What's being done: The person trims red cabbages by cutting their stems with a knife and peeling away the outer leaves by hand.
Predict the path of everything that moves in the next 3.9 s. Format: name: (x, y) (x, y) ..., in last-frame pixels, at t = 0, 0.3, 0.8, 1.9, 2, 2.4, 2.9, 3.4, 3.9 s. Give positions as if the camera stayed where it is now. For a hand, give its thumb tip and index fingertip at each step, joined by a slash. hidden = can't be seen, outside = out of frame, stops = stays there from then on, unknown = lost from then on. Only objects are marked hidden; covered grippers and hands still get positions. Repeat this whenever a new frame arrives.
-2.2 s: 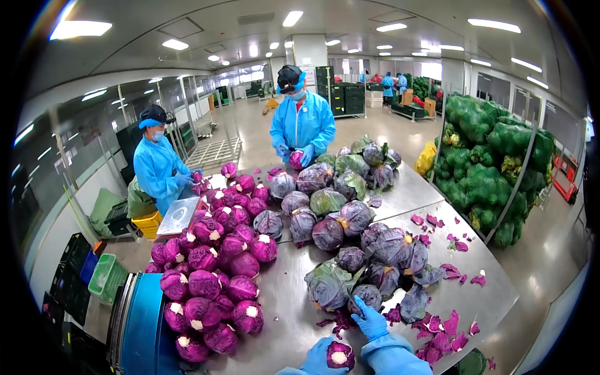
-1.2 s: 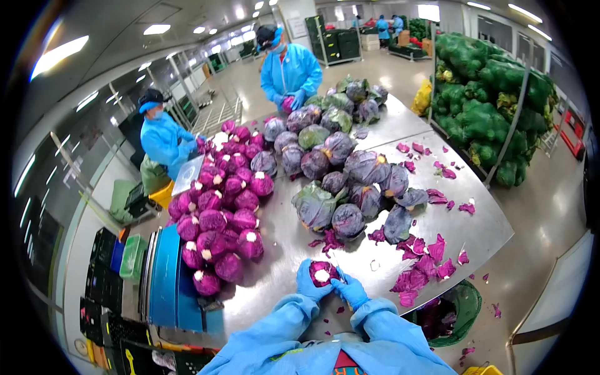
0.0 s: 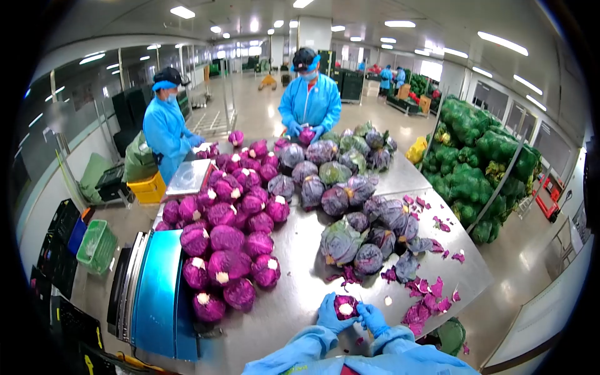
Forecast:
red cabbage head: (345, 307) (348, 309) (347, 310) (344, 316) (347, 316) (353, 318) (360, 320) (360, 318) (353, 318)
left hand: (357, 318)/(335, 294) (357, 320)/(338, 296) (354, 325)/(334, 294) (353, 322)/(332, 303) (354, 322)/(333, 301) (358, 327)/(342, 306) (365, 330)/(359, 307) (366, 328)/(362, 310) (360, 323)/(351, 304)
right hand: (358, 306)/(357, 311) (357, 306)/(363, 312) (363, 302)/(363, 300) (383, 308)/(389, 304) (365, 313)/(366, 314) (361, 312)/(364, 313) (368, 319)/(362, 311) (367, 322)/(367, 316) (366, 316)/(365, 312)

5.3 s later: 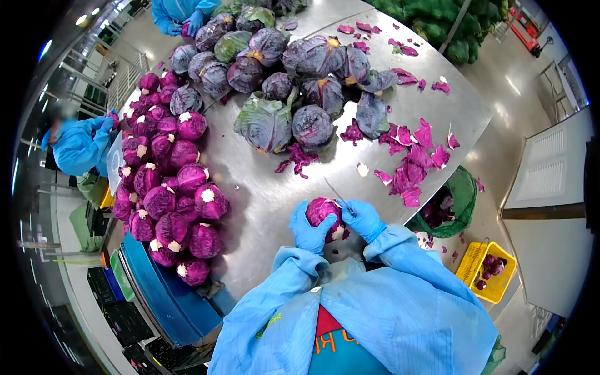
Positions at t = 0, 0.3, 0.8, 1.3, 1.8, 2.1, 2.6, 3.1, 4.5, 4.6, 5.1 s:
red cabbage head: (324, 217) (322, 215) (310, 222) (309, 221) (308, 219) (307, 219) (307, 219) (309, 217) stops
knife with wooden handle: (339, 198) (344, 187) (338, 190) (332, 193) (331, 190) (324, 190) (322, 202) (323, 190) (317, 192) (315, 193) (322, 196)
left hand: (336, 221)/(303, 205) (337, 224)/(302, 203) (316, 222)/(297, 206) (315, 219)/(295, 212) (318, 218)/(291, 212) (316, 216)/(291, 212) (316, 218)/(294, 211) (319, 213)/(299, 207) (319, 225)/(286, 200) (319, 224)/(287, 201) (319, 225)/(296, 199)
right hand: (340, 214)/(339, 204) (336, 206)/(335, 206) (373, 189)/(376, 190) (321, 215)/(327, 210) (323, 209)/(323, 205) (321, 209)/(323, 203) (320, 212)/(322, 204) (324, 204)/(329, 199) (318, 214)/(318, 204) (318, 214)/(319, 206) (329, 203)/(326, 196)

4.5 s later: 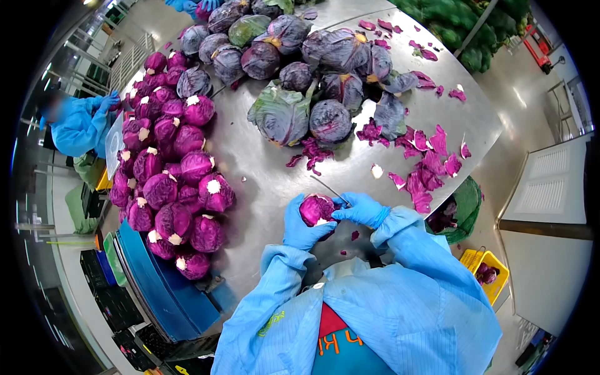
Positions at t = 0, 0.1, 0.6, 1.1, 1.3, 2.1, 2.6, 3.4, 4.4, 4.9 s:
red cabbage head: (318, 212) (317, 212) (320, 213) (323, 215) (318, 213) (309, 229) (316, 224) (293, 237) (313, 237) (315, 232)
knife with wooden handle: (333, 192) (330, 193) (336, 195) (343, 178) (341, 182) (370, 153) (312, 193) hidden hidden hidden
crumpled purple cabbage leaf: hidden hidden (335, 207) (340, 206) (338, 208) (361, 174) (369, 174) stops
small purple cabbage leaf: hidden hidden hidden hidden hidden hidden hidden (363, 211) (364, 169) (359, 175)
left hand: (332, 226)/(299, 197) (332, 225)/(299, 198) (333, 227)/(309, 197) (339, 227)/(309, 196) (334, 221)/(305, 196) (318, 247)/(302, 207) (326, 239)/(295, 199) (304, 252)/(273, 218) (323, 258)/(295, 216) (321, 235)/(298, 222)
right hand: (332, 215)/(332, 204) (333, 215)/(333, 206) (344, 203)/(340, 196) (348, 197)/(346, 191) (347, 202)/(344, 185) (373, 167)/(374, 153) (316, 216)/(312, 205) (312, 239)/(313, 204) (362, 183)/(369, 158) (324, 226)/(323, 208)

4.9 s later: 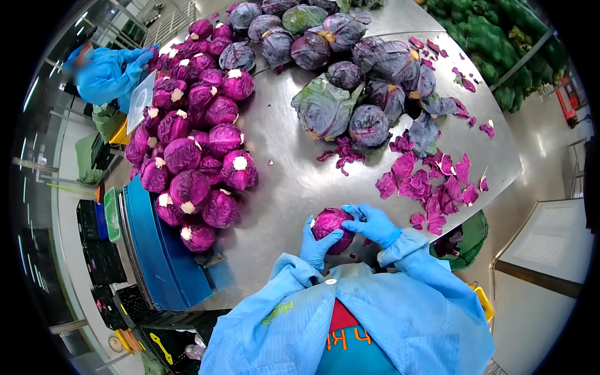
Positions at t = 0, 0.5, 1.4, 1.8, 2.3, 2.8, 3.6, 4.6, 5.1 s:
red cabbage head: (333, 230) (333, 234) (331, 220) (333, 222) (328, 224) (328, 219) (347, 203) stops
knife with wooden handle: hidden hidden (354, 193) (404, 174) (458, 214) (387, 225) (354, 209) (349, 194) (348, 188)
heap of purple leaf scraps: (442, 189) (442, 189) (442, 189) (438, 185) (452, 188) (455, 174) stops
left hand: (339, 234)/(317, 217) (339, 243)/(319, 217) (333, 231)/(315, 204) (340, 244)/(324, 201) (336, 241)/(304, 215) (340, 226)/(304, 209) (360, 219)/(337, 190) (361, 213)/(337, 188) (363, 210)/(335, 187)
right hand: (344, 226)/(346, 208) (361, 215)/(361, 211) (364, 204)/(366, 194) (392, 176)/(393, 165) (450, 206)/(459, 199) (385, 216)/(381, 203) (360, 220)/(367, 222) (356, 199)/(362, 216) (356, 201)/(363, 211)

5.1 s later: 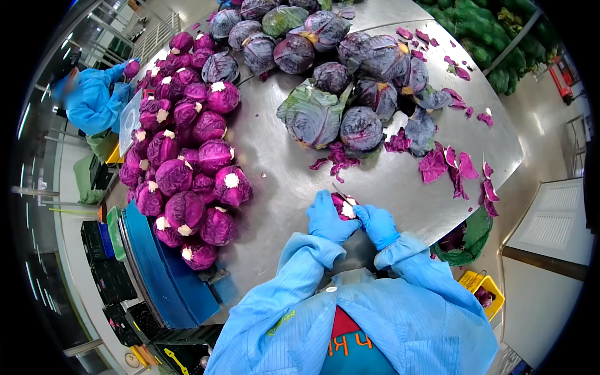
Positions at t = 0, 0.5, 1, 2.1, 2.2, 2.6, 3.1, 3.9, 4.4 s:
red cabbage head: (342, 209) (344, 209) (348, 224) (327, 233) (328, 231) (323, 222) stops
knife with wooden handle: (344, 197) (356, 200) (360, 183) (333, 212) (334, 215) (376, 222) (340, 193) (356, 202) (344, 200)
large purple cabbage leaf: hidden hidden (346, 191) (432, 180) stops
ragged purple cabbage leaf: hidden hidden hidden hidden hidden (373, 235) (393, 179) stops
left hand: (360, 220)/(330, 198) (357, 223)/(331, 190) (360, 239)/(347, 202) (333, 255)/(322, 214) (333, 254)/(321, 212) (331, 236)/(309, 205) (327, 228)/(308, 200) stops
right hand: (352, 210)/(362, 218) (350, 212)/(352, 191) (363, 188)/(359, 182) (347, 237)/(346, 221) (348, 236)/(349, 223) (377, 241)/(382, 232) (334, 224)/(338, 208) (347, 203)/(349, 200) (333, 210)/(325, 197)

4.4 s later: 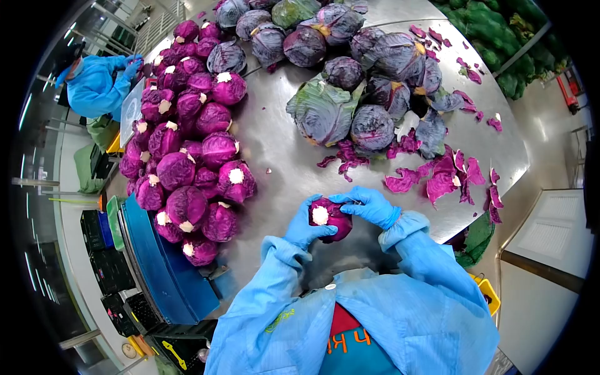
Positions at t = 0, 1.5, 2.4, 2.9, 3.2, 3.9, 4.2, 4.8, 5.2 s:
red cabbage head: (330, 219) (331, 220) (333, 221) (320, 242) (316, 251) (319, 246) (322, 231) (342, 230) (340, 226)
knife with wooden handle: (352, 202) (354, 206) (378, 150) (337, 214) (350, 216) (340, 218) (346, 202) (344, 231) (343, 228)
left hand: (335, 231)/(320, 197) (333, 237)/(329, 195) (332, 241)/(334, 198) (315, 267)/(304, 222) (312, 274)/(303, 234) (313, 261)/(310, 242) (321, 235)/(290, 221) (356, 249)/(312, 212) (353, 246)/(316, 211)
right hand: (342, 212)/(333, 197) (345, 212)/(346, 210) (361, 171)/(367, 176) (336, 251)/(333, 222) (341, 244)/(339, 222) (334, 236)/(331, 224) (335, 219)/(333, 209) (354, 239)/(365, 240) (355, 233)/(366, 230)

